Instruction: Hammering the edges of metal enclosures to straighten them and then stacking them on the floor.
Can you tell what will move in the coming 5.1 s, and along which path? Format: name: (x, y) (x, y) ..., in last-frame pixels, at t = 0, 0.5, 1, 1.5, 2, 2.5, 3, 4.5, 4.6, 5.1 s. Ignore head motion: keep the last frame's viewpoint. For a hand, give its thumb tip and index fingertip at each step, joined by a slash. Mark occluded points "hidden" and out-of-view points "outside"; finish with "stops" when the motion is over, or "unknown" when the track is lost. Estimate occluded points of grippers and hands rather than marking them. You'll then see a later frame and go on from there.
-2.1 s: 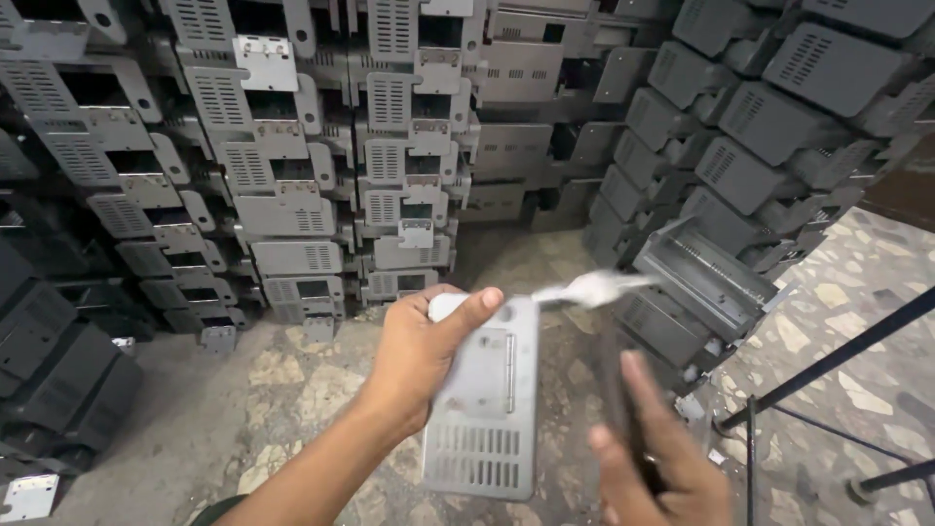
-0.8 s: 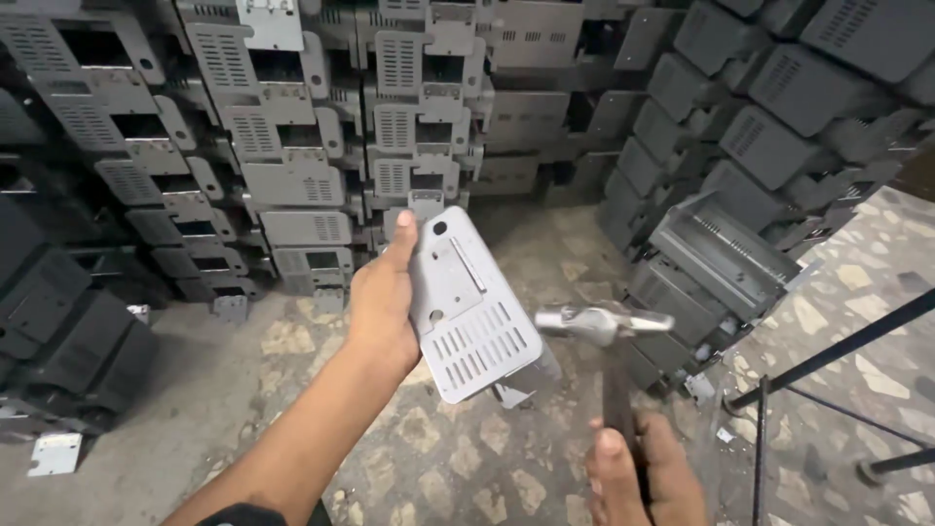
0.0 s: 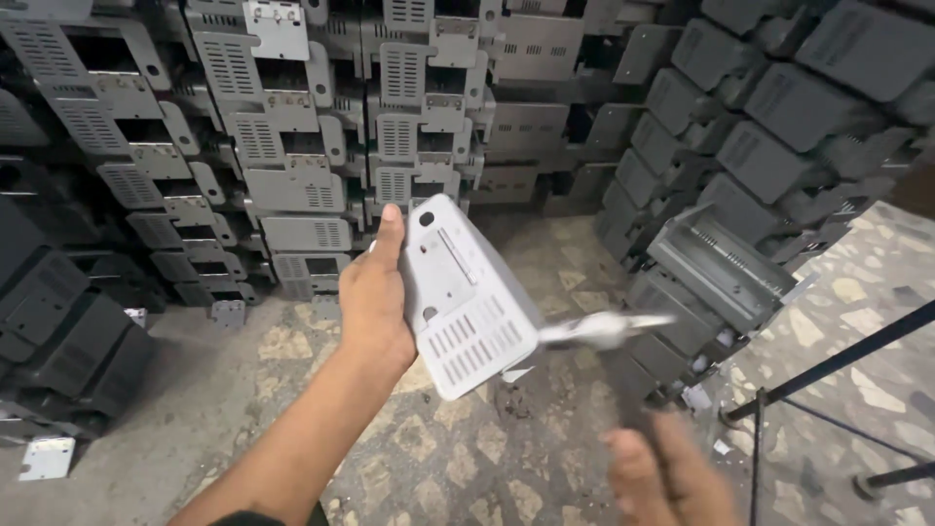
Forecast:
hammer with dark handle: (633, 406) (702, 392) (675, 418) (599, 385) (603, 395) (651, 383) (673, 381) (674, 381) (604, 397) (651, 389)
gray vented metal enclosure: (465, 300) (456, 289) (458, 285) (452, 281) (448, 289) (452, 288) (448, 283) (455, 285) (448, 292) (454, 296)
left hand: (384, 219)/(411, 247) (371, 215)/(404, 238) (369, 217)/(405, 233) (363, 215)/(397, 234) (377, 205)/(400, 231) (378, 207)/(398, 228) (366, 205)/(394, 227) (375, 204)/(396, 226) (382, 204)/(397, 231) (392, 206)/(407, 235)
right hand: (626, 447)/(616, 419) (665, 436)/(645, 427) (600, 439)/(609, 431) (578, 421)/(584, 412) (601, 425)/(592, 408) (641, 425)/(629, 387) (639, 416)/(621, 393) (640, 412)/(617, 393) (605, 433)/(587, 413) (642, 426)/(615, 410)

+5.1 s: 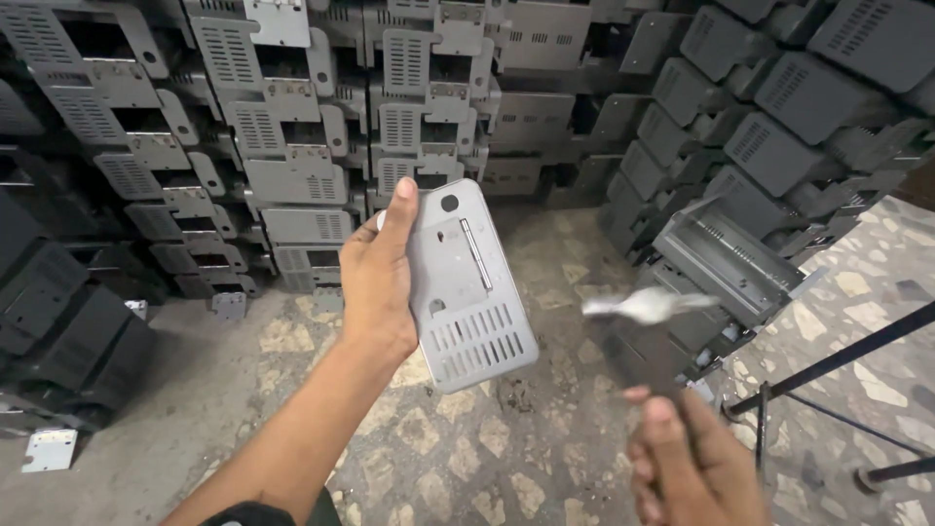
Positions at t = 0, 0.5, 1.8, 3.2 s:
hammer with dark handle: (662, 383) (695, 379) (652, 417) (587, 413)
gray vented metal enclosure: (465, 285) (463, 284) (548, 368) (431, 267)
left hand: (404, 192)/(418, 222) (394, 194)/(413, 217) (453, 228)/(467, 238) (379, 228)/(409, 223)
right hand: (652, 419)/(624, 403) (692, 392)/(656, 391) (650, 379)/(618, 387) (564, 380)/(551, 381)

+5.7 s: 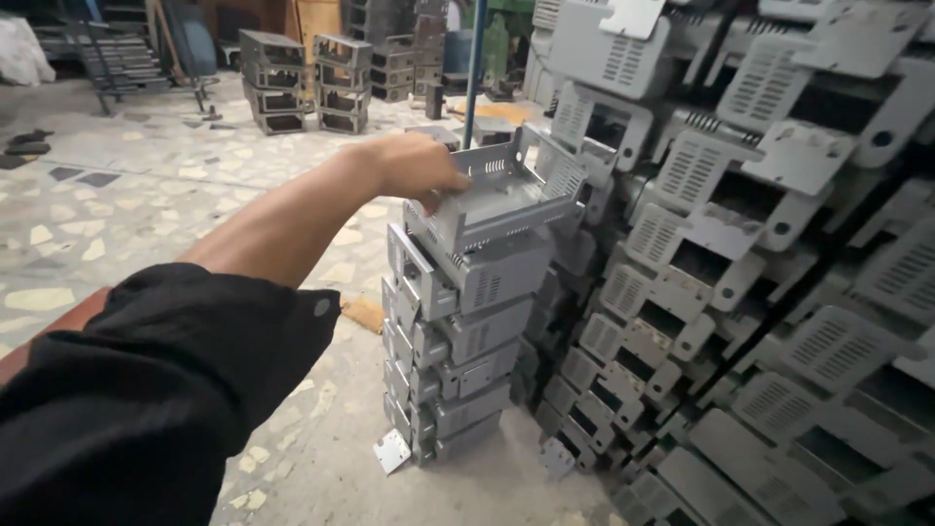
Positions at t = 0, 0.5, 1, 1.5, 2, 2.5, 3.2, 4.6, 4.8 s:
gray vented metal enclosure: (504, 187) (488, 213) hidden hidden hidden hidden hidden hidden hidden
left hand: (428, 221)/(451, 194) (412, 224)/(427, 203) (562, 402)/(616, 367) unknown

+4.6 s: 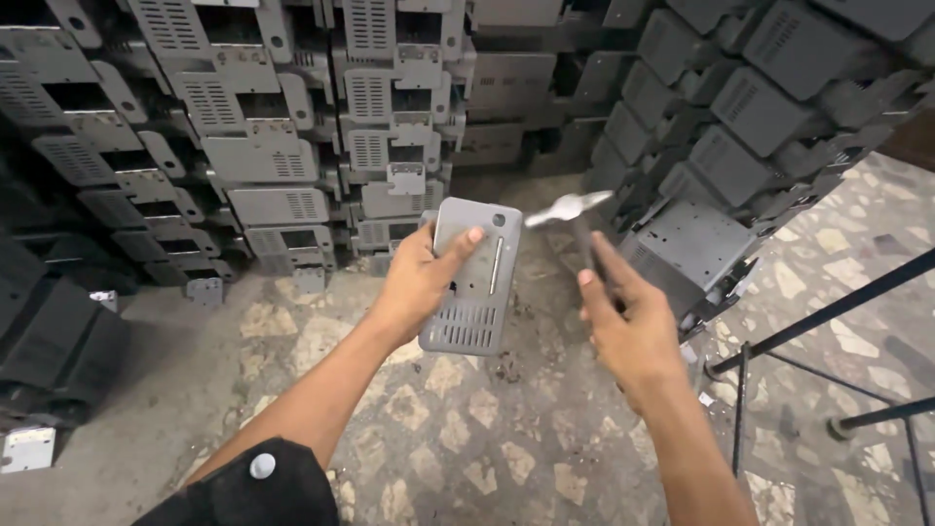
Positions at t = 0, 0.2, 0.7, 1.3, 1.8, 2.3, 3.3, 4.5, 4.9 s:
hammer with dark handle: (596, 270) (635, 250) (612, 254) (605, 260) (613, 249) (616, 230) (601, 243) (609, 274) (639, 250)
gray vented metal enclosure: (472, 278) (470, 280) (470, 271) (470, 273) (447, 265) (420, 256) (447, 276) (433, 239) (429, 225)
left hand: (490, 231)/(481, 241) (485, 232)/(476, 245) (481, 219)/(474, 237) (485, 221)/(478, 242) (469, 213)/(463, 241) (452, 209)/(452, 222) (480, 212)/(475, 237) (362, 189)/(389, 198) (365, 178)/(392, 190)
right hand: (587, 281)/(593, 245) (639, 249)/(658, 221) (610, 250)/(630, 219) (607, 254)/(617, 223) (612, 249)/(621, 215) (612, 240)/(616, 199) (590, 248)/(597, 208) (590, 289)/(610, 231) (630, 265)/(659, 210)

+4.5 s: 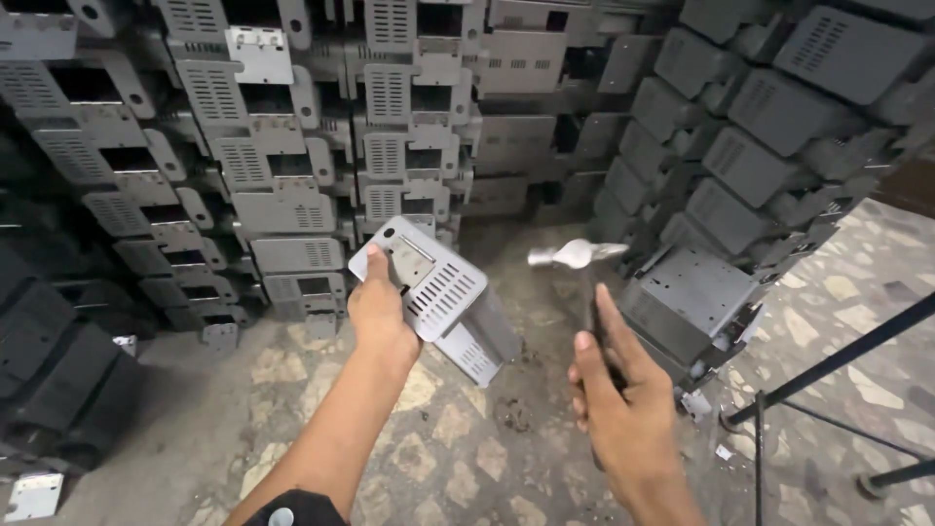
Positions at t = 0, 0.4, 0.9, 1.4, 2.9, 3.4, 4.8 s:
hammer with dark handle: (598, 333) (623, 311) (569, 344) (550, 344) (630, 330) (567, 344) (613, 371)
gray vented metal enclosure: (435, 295) (430, 282) (422, 278) (425, 288) (428, 264) (426, 263) (553, 329)
left hand: (368, 252)/(393, 260) (371, 244)/(396, 254) (373, 244)/(400, 254) (358, 256)/(387, 257) (367, 231)/(400, 240) (363, 235)/(395, 246) (442, 264)/(430, 284)
right hand: (580, 348)/(597, 292) (615, 326)/(641, 274) (552, 368)/(566, 301) (529, 366)/(552, 297) (616, 349)/(656, 280) (539, 373)/(567, 299) (571, 310)/(582, 344)

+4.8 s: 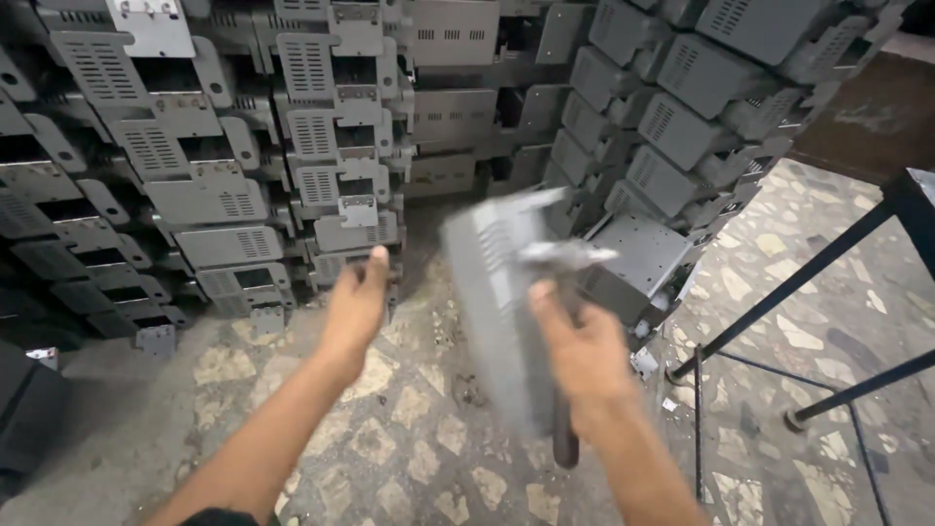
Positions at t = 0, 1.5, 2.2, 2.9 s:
hammer with dark handle: (564, 343) (544, 359) (558, 353) (572, 334)
gray vented metal enclosure: (504, 307) (393, 277) (386, 262) (382, 269)
left hand: (387, 246)/(379, 268) (341, 243)/(374, 245) (334, 227)/(378, 233) (315, 232)/(362, 231)
right hand: (520, 286)/(535, 319) (518, 308)/(518, 298) (533, 312)/(535, 314) (555, 303)/(554, 308)

